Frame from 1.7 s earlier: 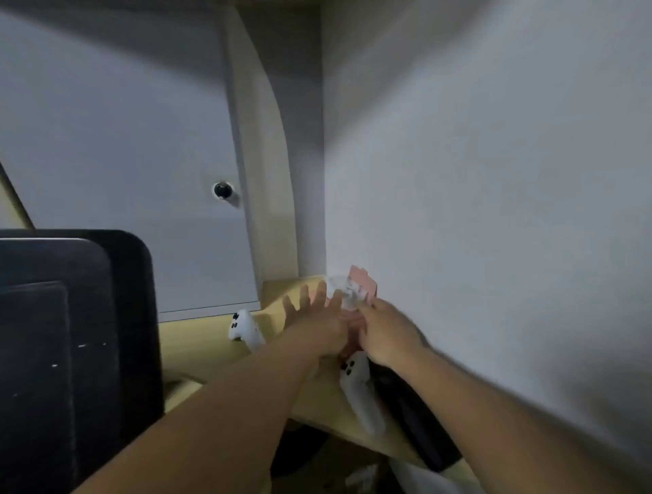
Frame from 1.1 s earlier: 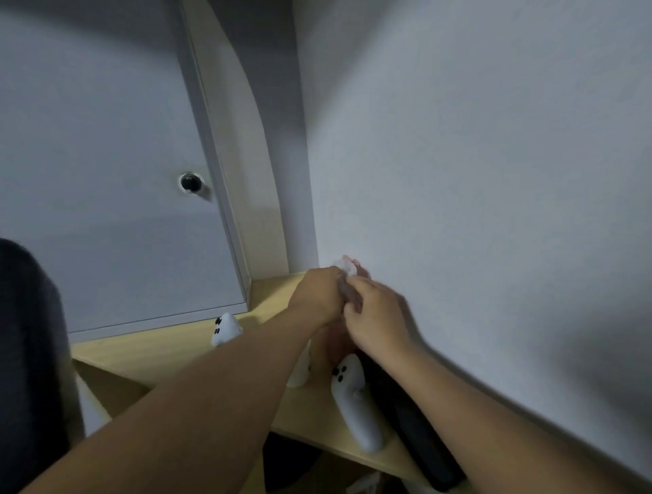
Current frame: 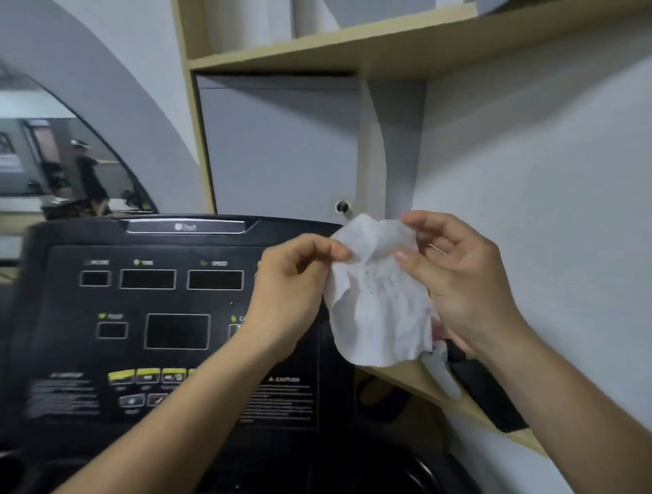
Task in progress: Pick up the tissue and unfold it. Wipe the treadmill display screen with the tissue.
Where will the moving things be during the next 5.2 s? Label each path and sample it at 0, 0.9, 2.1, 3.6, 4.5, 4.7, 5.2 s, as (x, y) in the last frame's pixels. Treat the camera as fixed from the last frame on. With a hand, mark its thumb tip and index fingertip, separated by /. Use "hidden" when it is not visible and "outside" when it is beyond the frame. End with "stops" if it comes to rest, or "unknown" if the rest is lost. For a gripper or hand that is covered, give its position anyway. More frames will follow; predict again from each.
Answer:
white wet tissue: (379, 291) outside outside (92, 285) (69, 267) (62, 373) (89, 249)
left hand: (319, 263)/(347, 261) outside outside (32, 310)/(34, 306) (24, 335)/(69, 334) (26, 334)/(81, 345) (28, 339)/(69, 341)
right hand: (397, 252)/(401, 222) (26, 295)/(3, 293) outside (55, 312)/(61, 266) (25, 299)/(36, 249) (28, 414)/(26, 357) (42, 274)/(55, 224)

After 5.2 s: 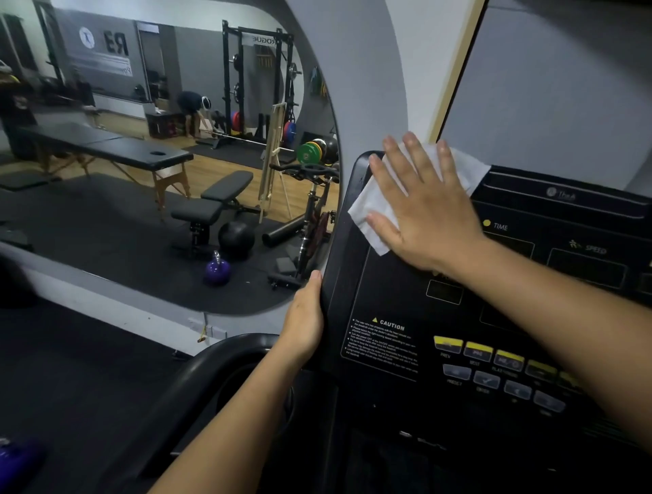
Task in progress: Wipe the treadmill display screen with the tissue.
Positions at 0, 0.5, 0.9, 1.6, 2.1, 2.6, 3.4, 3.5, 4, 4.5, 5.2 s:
white wet tissue: (418, 194) (388, 257) (371, 271) (409, 237) (369, 220) (386, 188) (404, 299) (424, 305) (376, 301) (424, 327) (432, 321)
left hand: (313, 270)/(340, 281) (312, 269)/(333, 279) (315, 268)/(339, 281) (397, 360)/(386, 304) (415, 383)/(399, 322) (418, 402)/(410, 344) (406, 418)/(374, 357) (406, 418)/(373, 354) (400, 423)/(383, 373) (401, 409)/(372, 349) (400, 406)/(366, 346)
right hand: (368, 211)/(378, 155) (352, 286)/(347, 225) (334, 299)/(335, 239) (369, 264)/(368, 210) (329, 247)/(321, 199) (340, 221)/(333, 183) (376, 324)/(359, 280) (395, 328)/(373, 287) (356, 335)/(329, 296) (393, 351)/(383, 294) (405, 345)/(389, 292)

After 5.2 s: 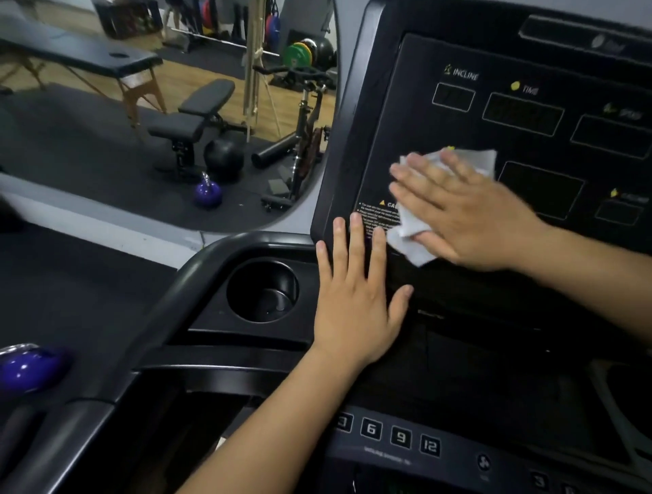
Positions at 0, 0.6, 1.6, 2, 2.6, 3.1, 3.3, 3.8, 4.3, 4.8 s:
white wet tissue: (441, 201) (446, 164) (377, 151) (405, 78) (385, 131) (396, 95) (355, 206) (344, 197) (373, 90) (418, 66)
left hand: (403, 282)/(372, 231) (404, 282)/(373, 229) (391, 273)/(361, 225) (386, 273)/(351, 228) (385, 273)/(351, 223) (387, 277)/(352, 225) (376, 283)/(363, 232) (371, 283)/(354, 235) (376, 276)/(355, 239) (386, 275)/(366, 224)
right hand: (412, 227)/(398, 174) (417, 197)/(404, 140) (356, 171)/(337, 122) (375, 109)/(372, 39) (361, 164)/(355, 99) (365, 130)/(362, 63) (352, 243)/(320, 209) (337, 232)/(309, 195) (344, 126)/(332, 80) (387, 104)/(382, 41)

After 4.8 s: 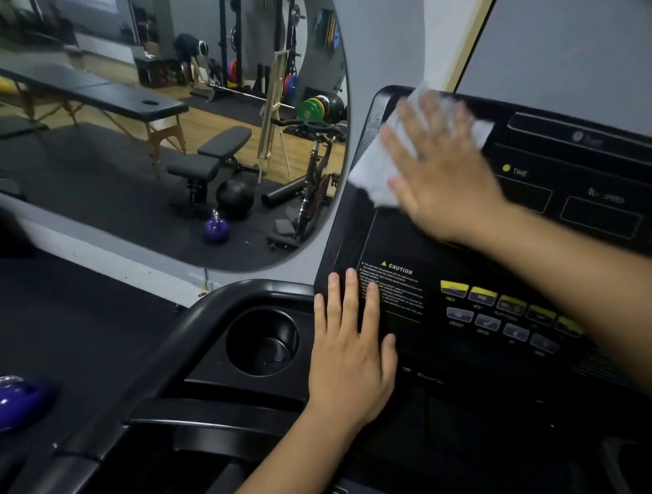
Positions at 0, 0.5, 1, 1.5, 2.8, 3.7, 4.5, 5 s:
white wet tissue: (418, 148) (473, 141) (493, 184) (599, 177) (456, 167) (420, 132) (447, 123) (448, 139)
left hand: (385, 335)/(368, 283) (387, 338)/(369, 287) (410, 278)/(405, 226) (437, 208)/(433, 157) (423, 202)/(416, 154) (439, 173)/(432, 131) (455, 163)/(452, 119) (456, 166)/(442, 130)
right hand: (390, 177)/(386, 125) (433, 156)/(454, 96) (456, 204)/(477, 145) (552, 179)/(600, 135) (467, 196)/(474, 155) (458, 163)/(452, 127) (463, 166)/(479, 130) (511, 168)/(528, 115)

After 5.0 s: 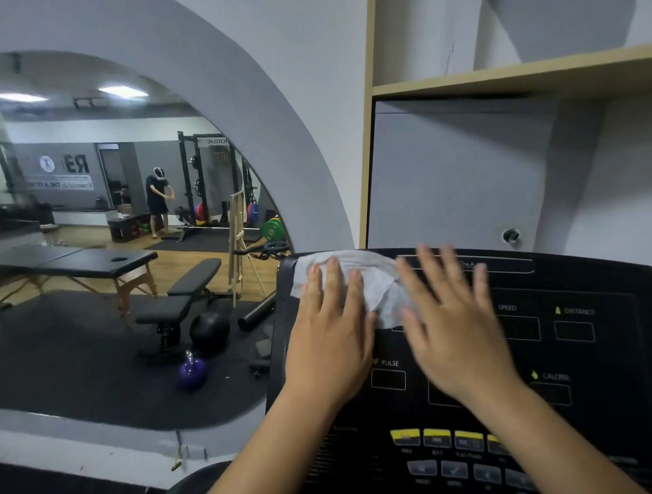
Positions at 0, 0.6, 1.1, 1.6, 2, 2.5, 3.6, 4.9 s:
white wet tissue: (351, 287) (358, 295) (346, 297) (320, 273) (333, 266) (388, 286) (382, 296) (496, 300)
left hand: (364, 311)/(346, 278) (377, 315)/(368, 300) (367, 321)/(349, 288) (357, 295)/(324, 261) (371, 286)/(336, 255) (431, 315)/(404, 271) (427, 334)/(405, 283) (524, 352)/(520, 299)
right hand: (409, 304)/(406, 258) (462, 309)/(466, 267) (463, 311)/(467, 267) (464, 311)/(467, 268) (464, 311)/(469, 266) (465, 313)/(469, 269) (465, 312)/(469, 268) (543, 326)/(543, 278)

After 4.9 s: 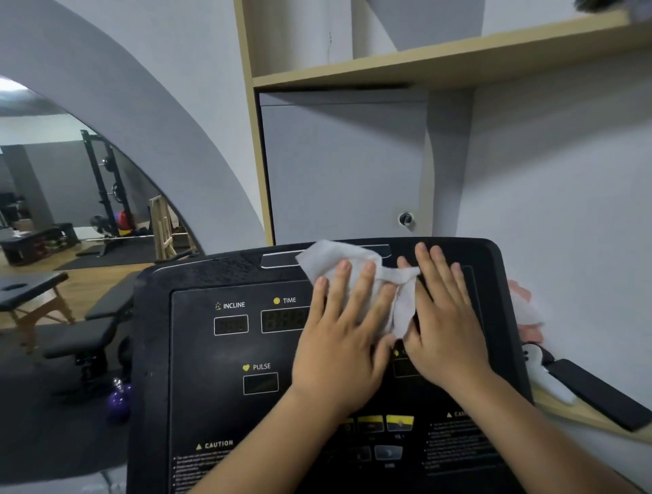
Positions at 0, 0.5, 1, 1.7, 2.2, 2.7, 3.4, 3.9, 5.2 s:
white wet tissue: (362, 287) (409, 274) (471, 273) (479, 295) (473, 410) (346, 358) (304, 391) (283, 313) (223, 434)
left hand: (386, 333)/(382, 283) (436, 321)/(435, 268) (500, 339)/(508, 280) (516, 356)/(521, 295) (500, 481)/(500, 415) (381, 407)/(377, 364) (297, 416)/(298, 378) (260, 354)/(252, 317) (219, 489)/(205, 453)
right hand: (402, 305)/(402, 260) (482, 294)/(487, 259) (481, 312)/(481, 270) (521, 325)/(509, 287) (493, 424)/(485, 372) (393, 436)/(386, 392) (327, 466)/(323, 428) (303, 366)/(302, 323) outside/(239, 461)

